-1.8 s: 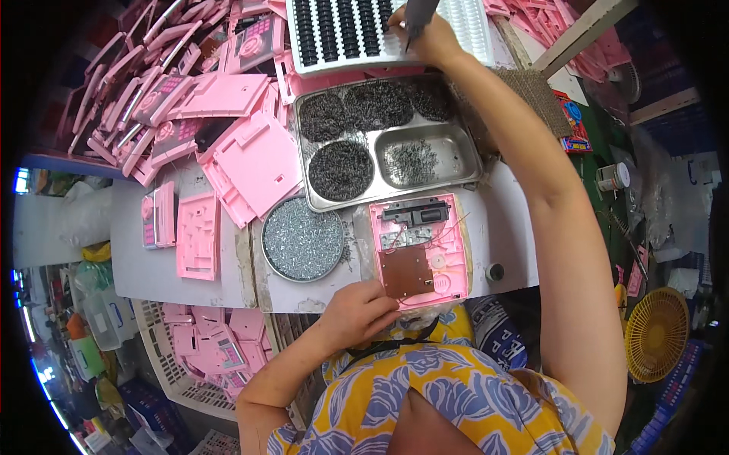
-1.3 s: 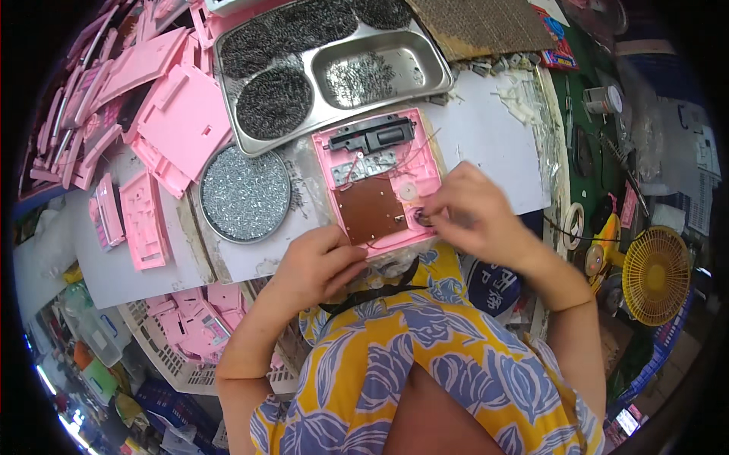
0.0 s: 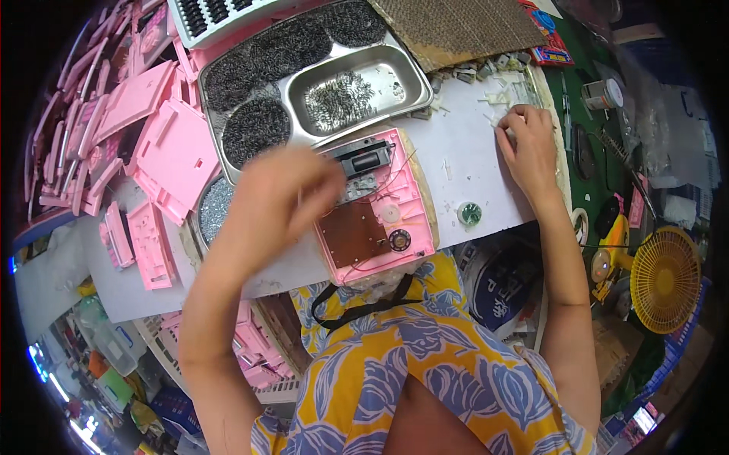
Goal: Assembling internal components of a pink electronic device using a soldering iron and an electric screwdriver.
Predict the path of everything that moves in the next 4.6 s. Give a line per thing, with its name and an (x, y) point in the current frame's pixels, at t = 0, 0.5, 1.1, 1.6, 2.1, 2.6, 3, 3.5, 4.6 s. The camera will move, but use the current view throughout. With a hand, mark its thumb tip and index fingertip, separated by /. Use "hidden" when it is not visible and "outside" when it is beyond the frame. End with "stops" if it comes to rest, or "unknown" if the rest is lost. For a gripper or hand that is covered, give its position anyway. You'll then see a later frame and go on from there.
flat white plastic latch: hidden (494, 134) (489, 141) (422, 243) (449, 244) (450, 203) (398, 215) stops
left hand: (336, 198)/(330, 184) (366, 77)/(359, 68) (362, 66)/(364, 64) (360, 242)/(379, 244) (395, 251)/(396, 248) (398, 244)/(397, 235) (384, 265)/(389, 253) (397, 287)/(390, 218) (382, 258)/(374, 216)
right hand: (501, 129)/(505, 121) (497, 141)/(503, 133) (492, 156)/(492, 137) (431, 253)/(422, 234) (454, 253)/(447, 226) (457, 218)/(452, 192) (424, 222)/(415, 208) (412, 224)/(410, 215) (428, 217)/(423, 206)

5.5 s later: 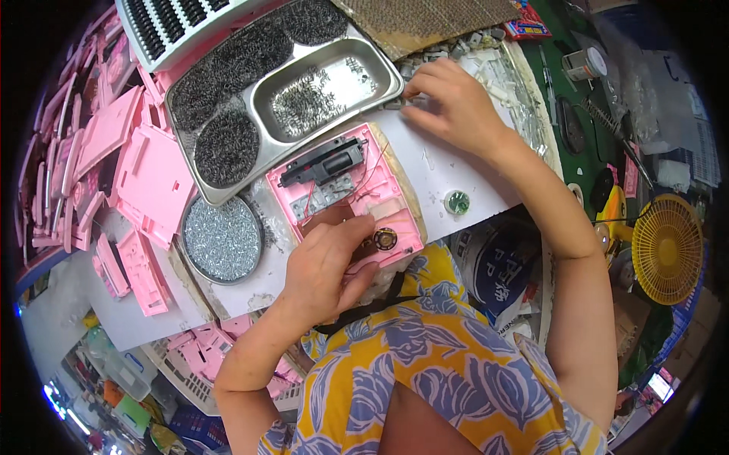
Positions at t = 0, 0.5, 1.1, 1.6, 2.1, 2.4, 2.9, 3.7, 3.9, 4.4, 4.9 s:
small silver motor: (408, 99) (420, 157) (490, 134) (503, 151) (467, 198) (456, 201) (420, 240) (411, 261) (407, 262) (434, 201) (440, 182)
left hand: (369, 266)/(372, 222) (399, 173)/(387, 152) (423, 90)/(425, 77) (393, 24)/(393, 16) (374, 230)/(380, 214) (381, 258)/(388, 247) (402, 263)/(389, 225) (392, 270)/(386, 259) (387, 267)/(386, 258) (373, 185)/(360, 176) (361, 187)/(359, 184)
right hand: (412, 106)/(416, 93) (434, 168)/(440, 146) (488, 153)/(474, 117) (501, 171)/(493, 134) (472, 212)/(461, 186) (465, 209)/(453, 184) (423, 261)/(403, 215) (418, 268)/(417, 254) (419, 268)/(415, 258) (433, 212)/(443, 192) (434, 194)/(440, 169)

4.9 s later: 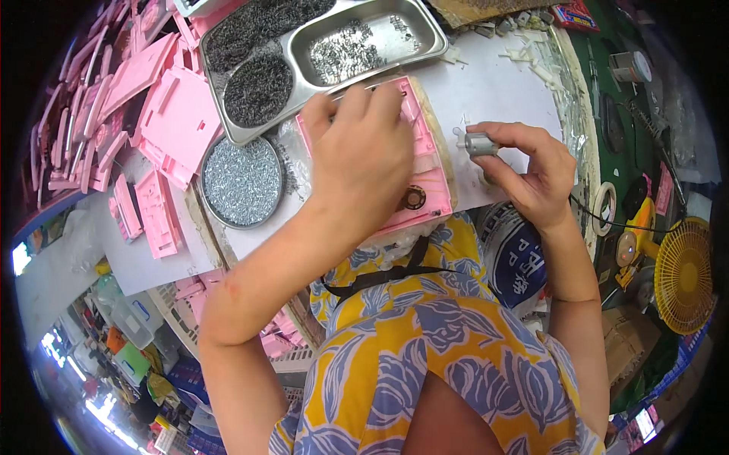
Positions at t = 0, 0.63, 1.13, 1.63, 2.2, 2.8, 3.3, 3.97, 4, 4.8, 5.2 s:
small silver motor: (480, 144) (412, 131) (413, 133) (410, 133) (405, 134) (411, 128) stops
black-handled soldering iron: (664, 162) (664, 162) (664, 162) (664, 162) (664, 162) (664, 162) (664, 162) (630, 186) (619, 190) (519, 189) (517, 186)
left hand: (395, 142)/(393, 137) (348, 177)/(341, 165) (356, 172)/(349, 163) (352, 139)/(345, 133) (371, 162)/(363, 151) (388, 179)/(390, 143) (374, 160)/(374, 157) (399, 151)/(391, 150) (399, 150)/(390, 148) (397, 145)/(395, 137) (398, 146)/(394, 137)
right hand: (471, 158)/(481, 131) (421, 141)/(424, 120) (428, 139)/(423, 120) (401, 152)/(402, 134) (399, 144)/(395, 132) (407, 172)/(404, 157) (644, 156)/(644, 154) (637, 192)/(629, 168) (622, 188)/(616, 166) (484, 191)/(499, 170) (484, 191)/(497, 169)

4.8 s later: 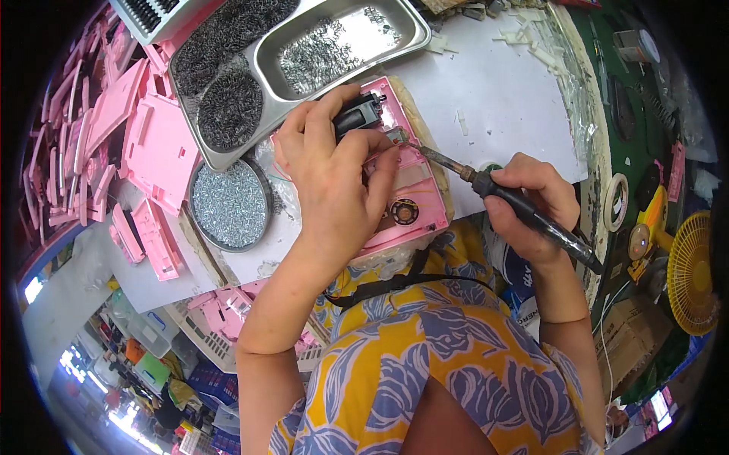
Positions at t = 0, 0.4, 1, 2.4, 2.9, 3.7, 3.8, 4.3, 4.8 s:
black-handled soldering iron: (518, 206) (516, 204) (515, 200) (519, 206) (519, 203) (504, 197) (503, 196) (510, 199) (517, 197)
right hand: (481, 200)/(497, 176) (481, 200)/(495, 175) (476, 198)/(492, 173) (488, 199)/(505, 180) (489, 200)/(507, 181) (471, 190)/(486, 169) (470, 189)/(485, 169) (481, 191)/(496, 175) (487, 188)/(504, 170)

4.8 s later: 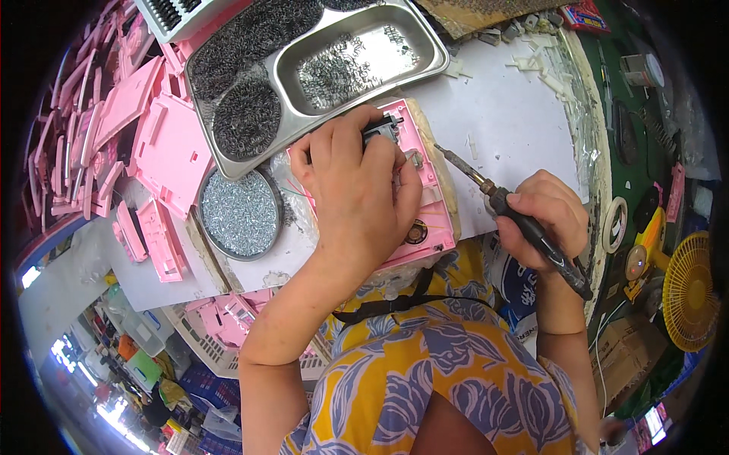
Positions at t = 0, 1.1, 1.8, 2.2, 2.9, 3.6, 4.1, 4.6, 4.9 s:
black-handled soldering iron: (524, 223) (511, 174) (408, 164) (401, 165) (511, 178) (473, 211) (476, 209) (475, 207) (468, 204)
left hand: (402, 167)/(390, 162) (351, 185)/(345, 176) (371, 190)/(360, 182) (365, 190)/(354, 182) (361, 178)/(350, 178) (360, 170)/(347, 175) stops
right hand: (495, 212)/(512, 196) (475, 188)/(490, 142) (377, 184)/(356, 128) (374, 181)/(355, 128) (468, 191)/(481, 148) (441, 218)/(448, 192) (447, 216)/(452, 192) (447, 211)/(450, 189) (441, 208)/(440, 186)

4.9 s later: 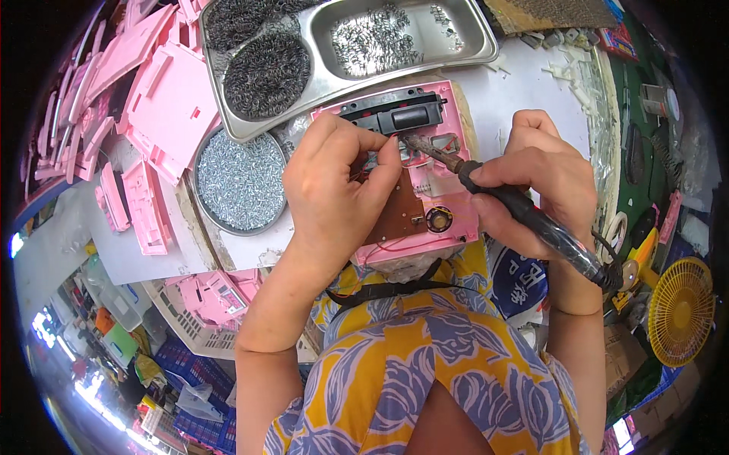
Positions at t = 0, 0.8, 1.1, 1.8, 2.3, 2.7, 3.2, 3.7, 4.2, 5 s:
black-handled soldering iron: (510, 199) (529, 209) (551, 220) (557, 218) (589, 232) (599, 240) (598, 237) (547, 268) (534, 262) (562, 261)
left hand: (388, 146)/(377, 151) (390, 143)/(380, 148) (388, 141)/(380, 147) (382, 148)/(372, 144) (446, 217)/(447, 210) (444, 211)/(451, 202) (429, 206)/(432, 199) (420, 210)/(424, 199) (423, 212)/(422, 197) (427, 212)/(426, 201)
right hand: (479, 199)/(486, 176) (500, 207)/(511, 188) (528, 216)/(541, 203) (535, 213)/(551, 197) (568, 228)/(587, 210) (582, 236)/(598, 216) (581, 236)/(596, 215) (526, 268)/(537, 253) (509, 259)/(516, 249) (541, 265)/(554, 246)

